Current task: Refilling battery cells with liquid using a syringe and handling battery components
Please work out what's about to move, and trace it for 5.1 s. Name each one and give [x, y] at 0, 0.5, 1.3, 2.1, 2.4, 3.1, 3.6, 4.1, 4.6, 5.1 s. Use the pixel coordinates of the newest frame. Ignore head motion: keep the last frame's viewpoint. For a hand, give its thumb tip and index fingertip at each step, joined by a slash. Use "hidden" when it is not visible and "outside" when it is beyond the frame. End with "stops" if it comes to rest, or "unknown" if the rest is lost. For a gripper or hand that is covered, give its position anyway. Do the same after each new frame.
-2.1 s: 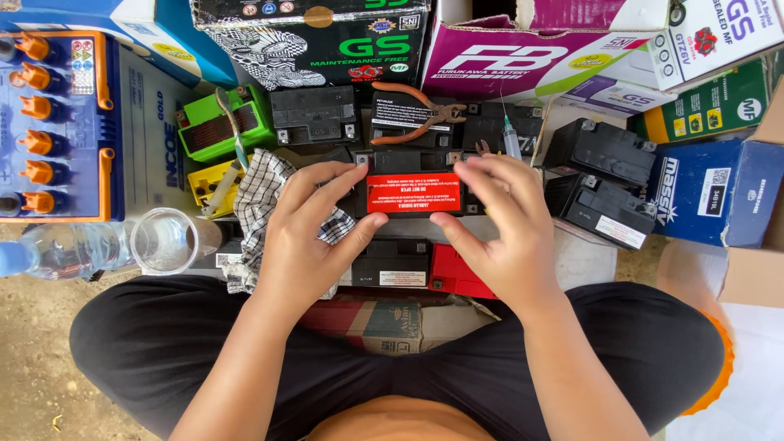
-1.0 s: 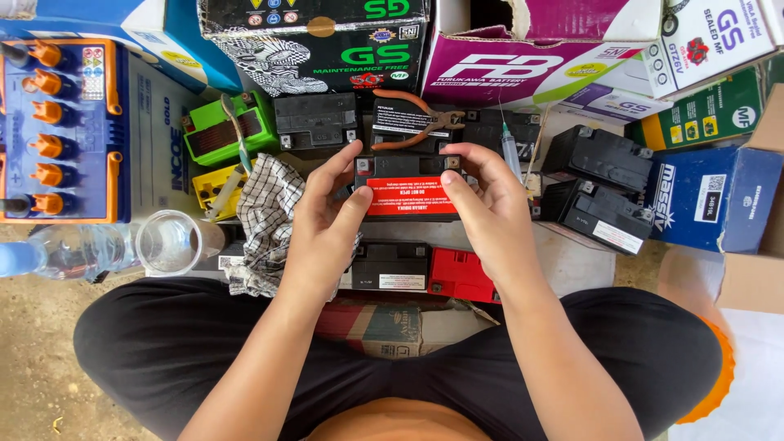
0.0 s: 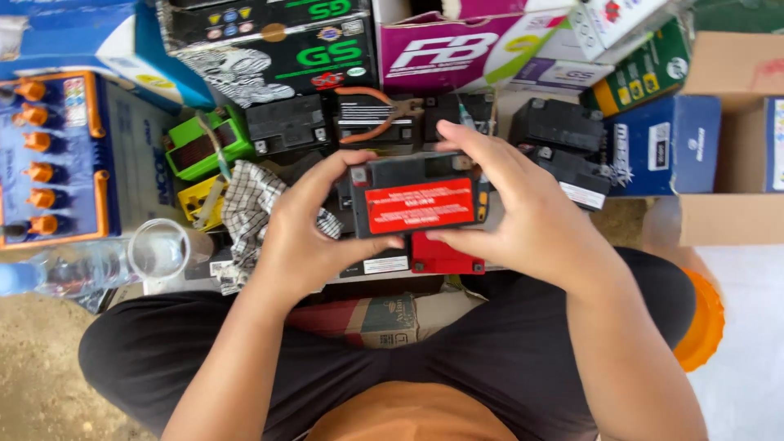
black battery with red label: [416, 196] [559, 254] [524, 227] [549, 232] stops
syringe with needle: [467, 119] [467, 119] [467, 119] [467, 119] [463, 139] [468, 140] [474, 144] [521, 145] [462, 163] [449, 188]
screwdriver with black and orange handle: [484, 190] [484, 190] [484, 190] [484, 190] [484, 190] [484, 190] [486, 151] [390, 189] [276, 163] [280, 177]
yellow and black cutting pliers: hidden [450, 157] [450, 157] [450, 157] [450, 157] [450, 157] [450, 157] [450, 157] [450, 157] [415, 175]
left hand: [394, 246]/[367, 157] [518, 284]/[532, 213] [446, 275]/[456, 230] [437, 256]/[440, 234] [455, 239]/[457, 217] [462, 204]/[464, 176] [480, 210]/[467, 183] [403, 243]/[390, 216] [290, 211]/[270, 188] [301, 213]/[281, 189]
right hand: [440, 243]/[445, 125] [541, 287]/[557, 218] [520, 256]/[527, 200] [444, 178]/[471, 145] [456, 175]/[474, 141] [481, 165]/[483, 140] [470, 175]/[473, 149] [493, 173]/[493, 160] [471, 169]/[473, 153] [426, 189]/[436, 180]

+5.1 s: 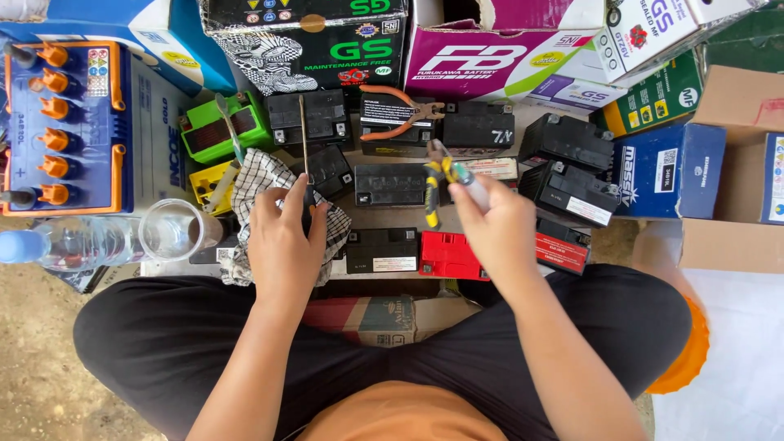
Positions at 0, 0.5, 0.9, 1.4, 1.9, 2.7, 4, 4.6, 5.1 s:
syringe with needle: [474, 190] [438, 206] [586, 176] [571, 183] [593, 184] stops
screwdriver with black and orange handle: [305, 165] [319, 151] stops
yellow and black cutting pliers: [441, 175] [399, 203] [412, 201] [460, 201] [534, 189] [630, 187] [636, 195] [512, 180] [475, 131]
black battery with worn white label: [488, 175] [488, 175] [488, 175] [488, 175] [488, 175] [483, 175] [462, 174] [420, 182] [416, 184]
white-labelled battery cover strip: [488, 168] [488, 168] [488, 168] [488, 168] [488, 168] [502, 167] [463, 159] [424, 169] [421, 172]
left hand: [323, 203]/[306, 177] [386, 227]/[392, 211] [399, 230]/[400, 208] [446, 230]/[446, 210] [515, 223]/[518, 196] [483, 206]/[501, 148] [458, 217]/[472, 135] [419, 224]/[433, 148] [418, 220]/[432, 149]
right hand: [450, 190]/[459, 182] [422, 211]/[421, 202] [578, 194]/[591, 180] [558, 195]/[584, 181] [499, 215]/[517, 171] [629, 182]/[617, 163] [642, 202]/[632, 164] [487, 191]/[506, 160] [454, 144]/[468, 123]

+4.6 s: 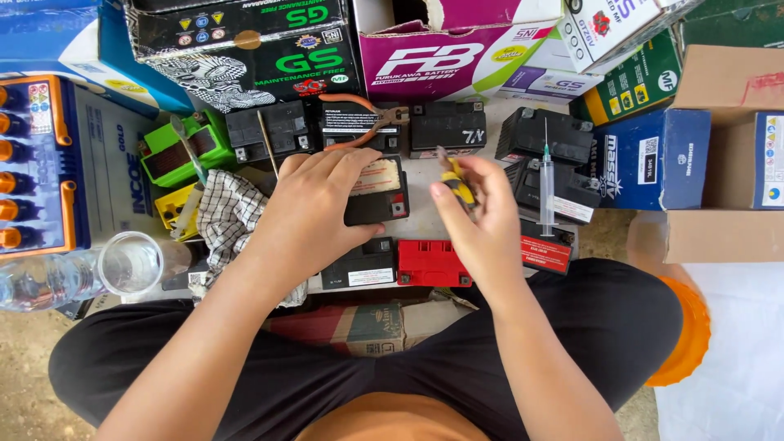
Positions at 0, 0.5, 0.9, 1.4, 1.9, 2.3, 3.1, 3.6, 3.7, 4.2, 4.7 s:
yellow and black cutting pliers: [457, 183] [423, 133] [440, 172] [434, 176] [408, 169] [372, 152] hidden hidden hidden hidden [395, 168]
black battery with worn white label: [366, 190] [361, 193] [361, 191] [350, 194] [346, 193] [342, 194] [335, 195] [335, 194] [337, 193] [341, 194] [346, 194]
white-labelled battery cover strip: [371, 176] [366, 179] [362, 178] [350, 179] [345, 179] [342, 180] [335, 180] [336, 179] [337, 179] [341, 179] [346, 180]
left hand: [372, 232]/[375, 155] [369, 229]/[371, 157] [378, 233]/[363, 143] [365, 235]/[320, 140] [364, 235]/[315, 140] [362, 238]/[308, 137] stops
right hand: [437, 194]/[455, 161] [404, 147]/[418, 124] [429, 189]/[440, 148] [440, 185]/[425, 148] [419, 167]/[404, 142] [393, 163]/[373, 139] [395, 171]/[366, 140] [404, 171]/[377, 147] [403, 169]/[378, 146] [403, 168]/[378, 146] [415, 174]/[396, 152]

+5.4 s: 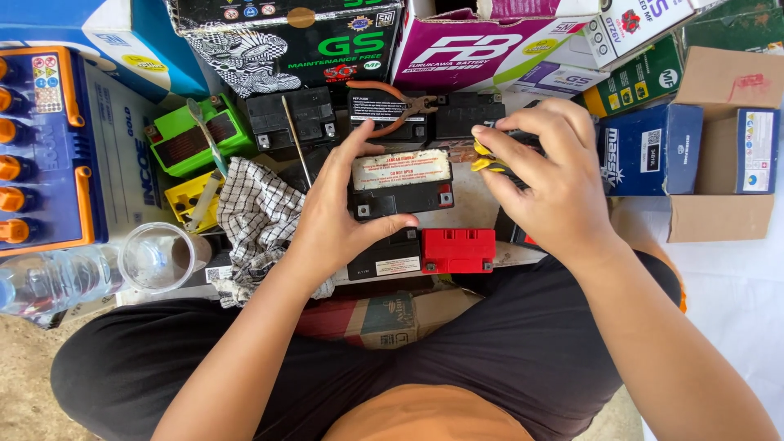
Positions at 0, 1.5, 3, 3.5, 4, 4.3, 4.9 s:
yellow and black cutting pliers: [488, 159] [488, 146] [488, 149] [499, 149] [488, 163] [501, 176] [494, 185]
left hand: [413, 228]/[366, 123] [414, 226]/[366, 123] [415, 227]/[367, 125] [401, 203]/[383, 145] [393, 189]/[384, 150] [398, 185]/[388, 147] [398, 184]/[389, 148]
right hand: [491, 162]/[479, 131] [486, 158]/[467, 134] [495, 146]/[475, 130] [501, 155]/[486, 120] [483, 175]/[479, 134] [494, 182]/[492, 145] [495, 186]/[484, 158]

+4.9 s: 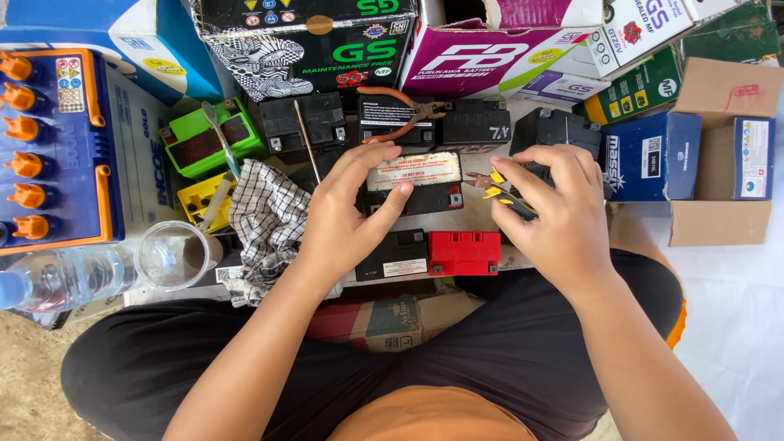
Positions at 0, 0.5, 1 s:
white-labelled battery cover strip: [414, 170] [416, 169] [375, 151]
left hand: [408, 185]/[400, 150] [412, 186]/[402, 151] [371, 180]/[346, 139]

